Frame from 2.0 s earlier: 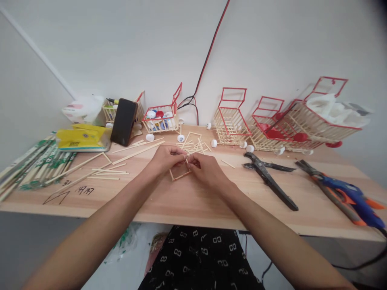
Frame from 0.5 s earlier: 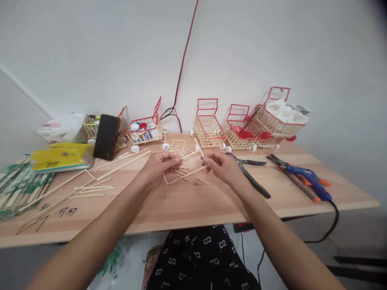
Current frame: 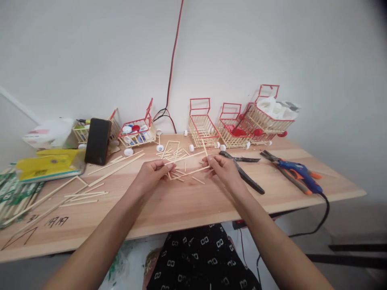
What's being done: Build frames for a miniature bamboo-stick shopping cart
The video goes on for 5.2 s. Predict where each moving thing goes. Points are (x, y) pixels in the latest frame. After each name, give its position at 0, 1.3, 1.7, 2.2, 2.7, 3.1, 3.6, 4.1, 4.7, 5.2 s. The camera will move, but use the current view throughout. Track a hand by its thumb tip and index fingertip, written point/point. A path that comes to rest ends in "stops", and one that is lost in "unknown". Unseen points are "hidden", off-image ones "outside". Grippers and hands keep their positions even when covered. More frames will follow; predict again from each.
blue hot glue gun: (299, 172) (299, 172) (299, 172) (298, 170) (373, 158) (277, 184) (246, 188) (241, 185) stops
rectangular bamboo-stick frame: (187, 164) (184, 168) stops
short bamboo stick: (198, 180) (229, 172) (219, 186) (210, 192) (206, 188) (202, 184) stops
left hand: (175, 165)/(175, 168) (188, 172)/(186, 164) (215, 193)/(216, 193) (207, 197)/(207, 199) (203, 192)/(203, 194) (200, 189)/(201, 188) (197, 189)/(198, 189) stops
right hand: (208, 158)/(204, 163) (231, 172)/(230, 174) (254, 174)/(249, 169) (297, 173)/(306, 181) (340, 162)/(334, 163) (268, 191)/(259, 188) (239, 198)/(235, 206) (235, 197)/(243, 208) stops

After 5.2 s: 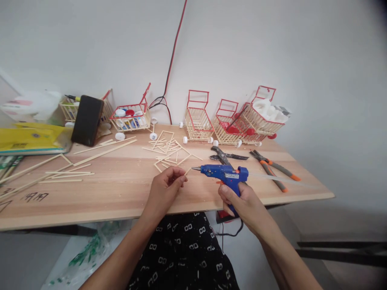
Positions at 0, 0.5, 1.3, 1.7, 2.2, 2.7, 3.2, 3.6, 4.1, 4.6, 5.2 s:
blue hot glue gun: (226, 175) (225, 175) (263, 167) (276, 165) stops
rectangular bamboo-stick frame: (172, 160) (172, 160) (172, 160) (172, 160) (172, 160) (172, 160) (171, 161) (176, 156) (174, 149) stops
short bamboo stick: (187, 172) (186, 172) (184, 170) (184, 170) (188, 169) (187, 170) (185, 165) (177, 160) (166, 160) stops
left hand: (185, 177)/(185, 176) (185, 177)/(184, 176) (183, 175)/(182, 175) (183, 176)/(182, 175) (188, 175)/(182, 174) (189, 179)/(182, 178) (156, 162)/(155, 165) (164, 157)/(161, 159) (163, 154)/(161, 153) stops

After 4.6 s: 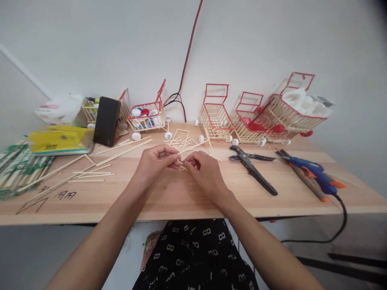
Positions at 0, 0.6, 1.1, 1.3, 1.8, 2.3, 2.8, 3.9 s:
left hand: (181, 156)/(178, 154) (182, 156)/(179, 154) (182, 155)/(179, 154) (182, 156)/(179, 154) (183, 170)/(179, 174) (185, 166)/(177, 176) (184, 167)/(176, 176) (184, 160)/(178, 168)
right hand: (187, 162)/(186, 166) (186, 161)/(187, 165) (185, 161)/(184, 165) (184, 162)/(184, 165) (184, 162)/(184, 164) (185, 161)/(183, 164) (185, 162)/(183, 165) (213, 150)/(208, 158)

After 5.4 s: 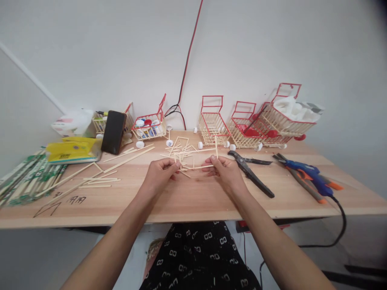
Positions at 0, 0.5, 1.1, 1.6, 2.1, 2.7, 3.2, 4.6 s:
rectangular bamboo-stick frame: (197, 159) (178, 158) (172, 163) (192, 165) (192, 166) (193, 166) (193, 166) (169, 154)
short bamboo stick: (180, 162) (160, 163) (158, 170) (179, 170) (181, 171) (181, 171) (181, 171) (157, 163)
short bamboo stick: (186, 174) (186, 174) (188, 178) (184, 170) (184, 172) (185, 173) (185, 172) (199, 171)
left hand: (183, 162)/(180, 170) (163, 162)/(161, 168) (162, 170)/(160, 176) (183, 173)/(180, 179) (185, 175)/(184, 179) (186, 175)/(182, 180) (186, 175)/(184, 179) (162, 163)/(159, 168)
right hand: (210, 156)/(207, 162) (207, 151)/(199, 154) (197, 177)/(195, 179) (189, 170)/(188, 172) (188, 172)/(187, 175) (187, 172)/(186, 175) (188, 173)/(186, 175) (204, 171)/(204, 173)

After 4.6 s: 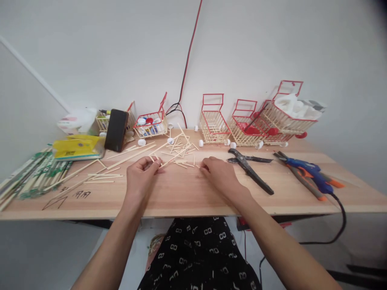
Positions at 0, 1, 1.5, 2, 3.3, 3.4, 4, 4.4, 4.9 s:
rectangular bamboo-stick frame: (169, 151) (177, 159) (187, 161) (187, 162) (185, 168) (186, 169) (196, 167) stops
short bamboo stick: (158, 160) (166, 166) (176, 167) (176, 167) (177, 171) (177, 172) hidden hidden hidden
short bamboo stick: (199, 168) (200, 177) stops
short bamboo stick: hidden (190, 161) (181, 167) (181, 168) (196, 162) (195, 163) (192, 163) (212, 172) (210, 179)
left hand: (163, 160)/(160, 164) (171, 166)/(168, 169) (179, 170)/(177, 174) (181, 170)/(178, 174) (176, 170)/(174, 180) (174, 172)/(172, 182) (190, 171)/(187, 166) (214, 180)/(210, 176) (211, 181)/(210, 182)
right hand: (204, 167)/(204, 170) (194, 164)/(194, 165) (183, 166)/(183, 167) (182, 167)/(182, 168) (198, 159)/(197, 162) (197, 160)/(197, 163) (198, 165)/(196, 164) (220, 170)/(217, 168) (304, 170)/(316, 181)

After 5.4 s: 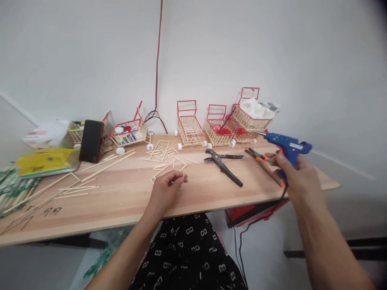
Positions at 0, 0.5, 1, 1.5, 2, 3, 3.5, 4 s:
blue hot glue gun: (289, 147) (214, 168) (211, 169) (211, 169) (210, 168) (222, 158) (270, 157) (271, 163)
short bamboo stick: (183, 176) (180, 170) (178, 172) (177, 171) (176, 171) (176, 172) (172, 168) (178, 171)
left hand: (184, 178)/(187, 181) (179, 176)/(181, 178) (176, 176)/(178, 177) (176, 175)/(177, 175) (175, 175)/(177, 176) (175, 176)/(176, 176) (173, 175)/(172, 174) (177, 176)/(172, 176)
right hand: (276, 154)/(275, 154) (214, 177)/(211, 182) (209, 180)/(211, 185) (209, 179)/(213, 185) (208, 178)/(212, 184) (221, 167)/(216, 172) (271, 149)/(270, 167) (283, 161)/(284, 167)

